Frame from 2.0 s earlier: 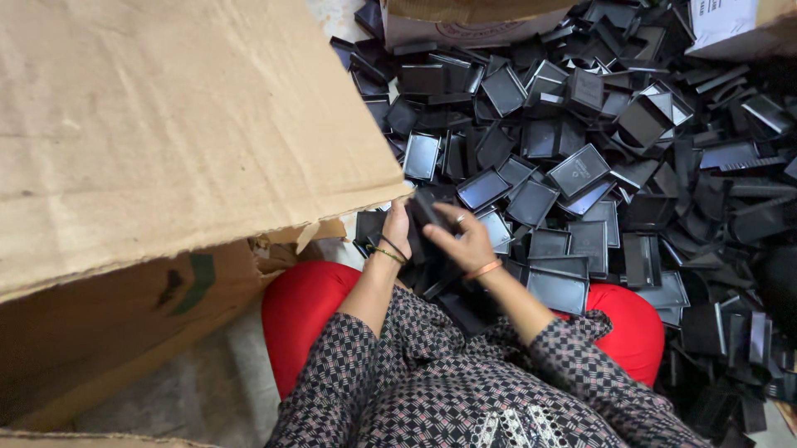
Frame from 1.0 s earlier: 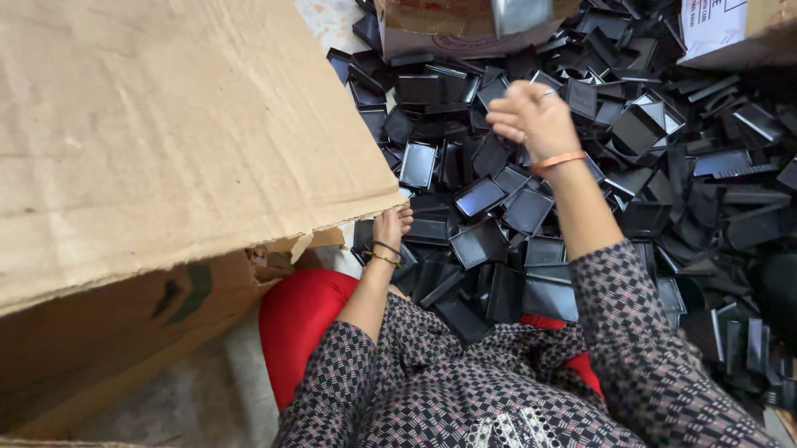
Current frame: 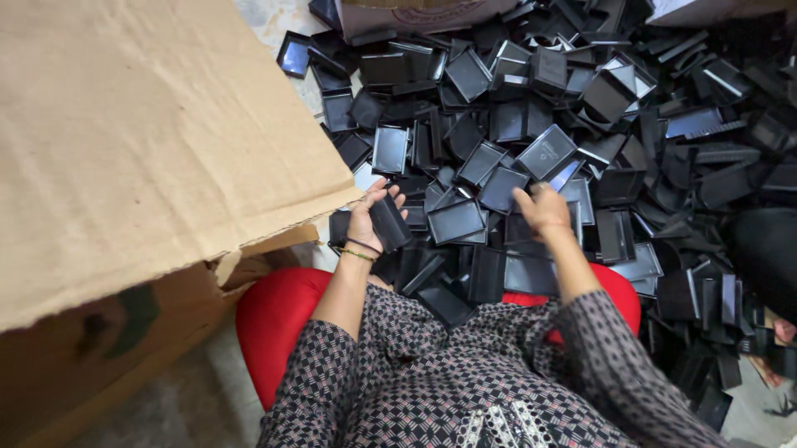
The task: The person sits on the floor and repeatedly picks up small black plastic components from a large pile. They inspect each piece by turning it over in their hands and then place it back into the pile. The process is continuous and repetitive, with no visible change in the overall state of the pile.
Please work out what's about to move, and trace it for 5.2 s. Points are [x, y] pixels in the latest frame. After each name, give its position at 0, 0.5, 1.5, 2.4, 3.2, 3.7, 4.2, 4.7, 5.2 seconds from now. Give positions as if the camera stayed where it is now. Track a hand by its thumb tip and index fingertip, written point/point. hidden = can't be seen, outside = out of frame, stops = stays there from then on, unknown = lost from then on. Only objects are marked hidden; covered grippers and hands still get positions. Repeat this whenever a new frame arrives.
black plastic case half: [389, 224] [387, 221] [382, 219] [385, 226] [386, 222] [397, 215] [478, 13] hidden hidden
black plastic tray: [503, 189] [410, 188] [411, 279] stops
black plastic case lid: hidden hidden [508, 170] [401, 199] [398, 210] [400, 204] [477, 7] hidden hidden
left hand: [380, 193]/[383, 180] [380, 192]/[381, 186] [369, 190]/[371, 171] [383, 182]/[393, 185] [358, 181]/[393, 174] [350, 181]/[376, 184] [348, 177]/[370, 177] [348, 183]/[371, 181] [406, 207]/[431, 211]
right hand: [502, 189]/[523, 188] [444, 191]/[447, 173] [494, 187]/[496, 188] [407, 221]/[418, 186] [403, 239]/[403, 207] [407, 238]/[411, 216] [480, 75]/[472, 67] [425, 198]/[424, 183] [420, 230]/[421, 206]

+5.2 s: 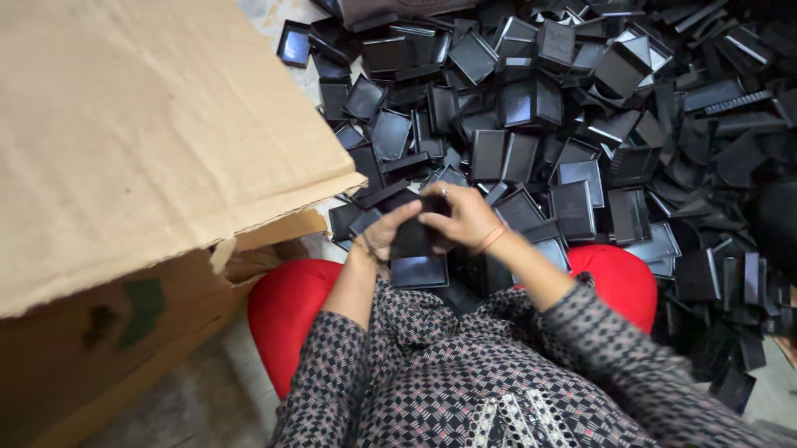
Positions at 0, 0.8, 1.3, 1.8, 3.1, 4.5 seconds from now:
black plastic case half: [412, 229] [378, 202] [413, 230] [398, 216] [412, 224] hidden
black plastic case lid: hidden [549, 102] [461, 166] [416, 190] [418, 214] hidden
left hand: [412, 195]/[439, 197] [358, 174]/[361, 165] [414, 191]/[417, 182] [367, 168]/[404, 165] [384, 172]/[391, 191] [375, 186]/[369, 183]
right hand: [427, 217]/[428, 193] [529, 122]/[542, 106] [468, 189]/[472, 174] [417, 205]/[422, 182] [419, 233]/[424, 215] [395, 153]/[393, 133]

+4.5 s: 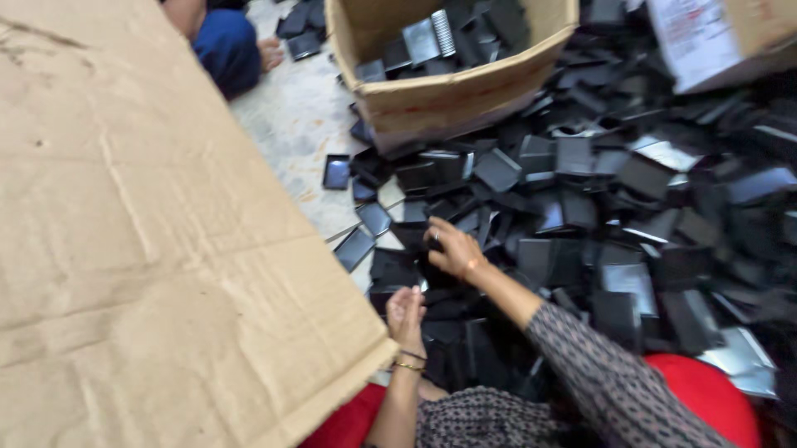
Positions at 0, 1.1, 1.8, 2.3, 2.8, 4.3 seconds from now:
black plastic case: [433, 240] [439, 309] [427, 306] [456, 316] [483, 94] hidden
left hand: [413, 290]/[408, 286] [399, 278]/[428, 276] [420, 292]/[417, 270] [436, 290]/[433, 309] [401, 271]/[410, 277] [377, 186]/[349, 188]
right hand: [431, 258]/[428, 240] [443, 329]/[448, 296] [439, 310]/[435, 292] [468, 320]/[469, 310] [500, 149]/[498, 156] [498, 289]/[510, 252]

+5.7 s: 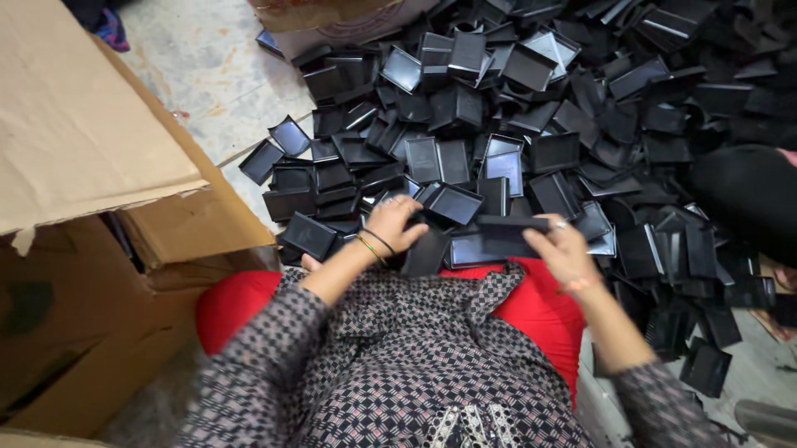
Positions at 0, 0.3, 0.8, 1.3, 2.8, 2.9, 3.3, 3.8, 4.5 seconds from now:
black plastic case half: [511, 235] [534, 271] [491, 195] [387, 215] [387, 30] outside outside outside hidden
black plastic case lid: [426, 251] [426, 249] [423, 205] [374, 227] [385, 29] outside outside outside hidden
left hand: [426, 231]/[419, 209] [451, 225]/[453, 206] [402, 187]/[414, 171] [343, 194]/[362, 186] [335, 170]/[346, 175] [327, 173]/[342, 182] [345, 198]/[353, 203] [352, 201]/[356, 203] [373, 203]/[373, 203]
right hand: [528, 236]/[524, 226] [531, 307]/[537, 268] [496, 219]/[505, 197] [387, 240]/[393, 211] [421, 64]/[414, 56] outside [337, 109]/[326, 67] [392, 150]/[371, 127] [365, 118]/[359, 96]

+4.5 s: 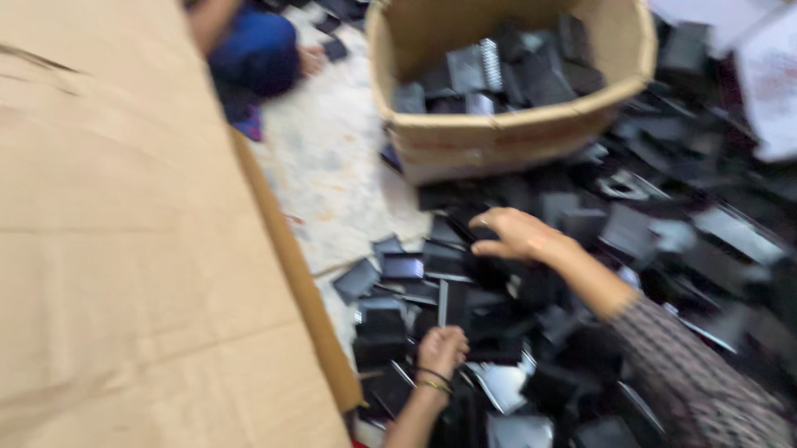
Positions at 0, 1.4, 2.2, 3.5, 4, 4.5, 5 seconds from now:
black plastic case: hidden [473, 357] [481, 371] [500, 429] outside outside outside
black plastic case lid: hidden hidden [570, 383] [592, 439] outside stops
left hand: [458, 333]/[458, 332] [482, 301]/[503, 308] [457, 310]/[481, 324] [519, 432]/[510, 412] [505, 402]/[499, 380] outside/[495, 405] [483, 445]/[477, 395]
right hand: [477, 252]/[473, 224] [481, 380]/[501, 374] [559, 395]/[582, 356] [595, 438]/[602, 411] outside/[569, 437] outside outside/[504, 436]

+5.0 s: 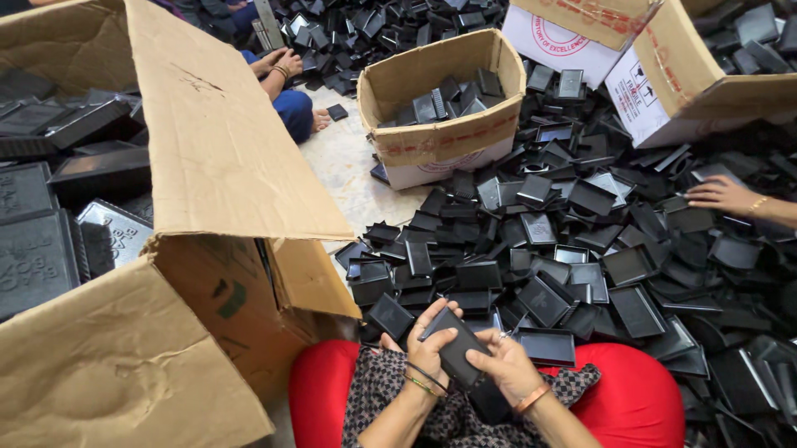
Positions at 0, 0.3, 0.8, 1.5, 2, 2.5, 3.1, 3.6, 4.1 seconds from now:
black plastic case: [456, 346] [464, 348] [527, 251] hidden hidden hidden hidden hidden hidden
black plastic case half: hidden hidden hidden [467, 305] [375, 343] [443, 358] [451, 367] [446, 367] [440, 348]
ribbed black plastic case half: hidden hidden hidden hidden [516, 296] [483, 311] [471, 340] [473, 325] [472, 306]
left hand: [450, 332]/[445, 304] [448, 325]/[445, 331] [412, 320]/[422, 315] [431, 363]/[429, 361] [387, 339]/[387, 325] [448, 324]/[442, 318] [454, 339]/[458, 343] [442, 323]/[456, 328] [415, 307]/[448, 313]
right hand: [471, 352]/[469, 337] [479, 348]/[477, 327] [528, 263]/[529, 268] [480, 325]/[479, 310] [505, 305]/[513, 295] [484, 330]/[491, 311] [476, 341]/[478, 349] [476, 339]/[481, 321] [473, 325]/[476, 302]

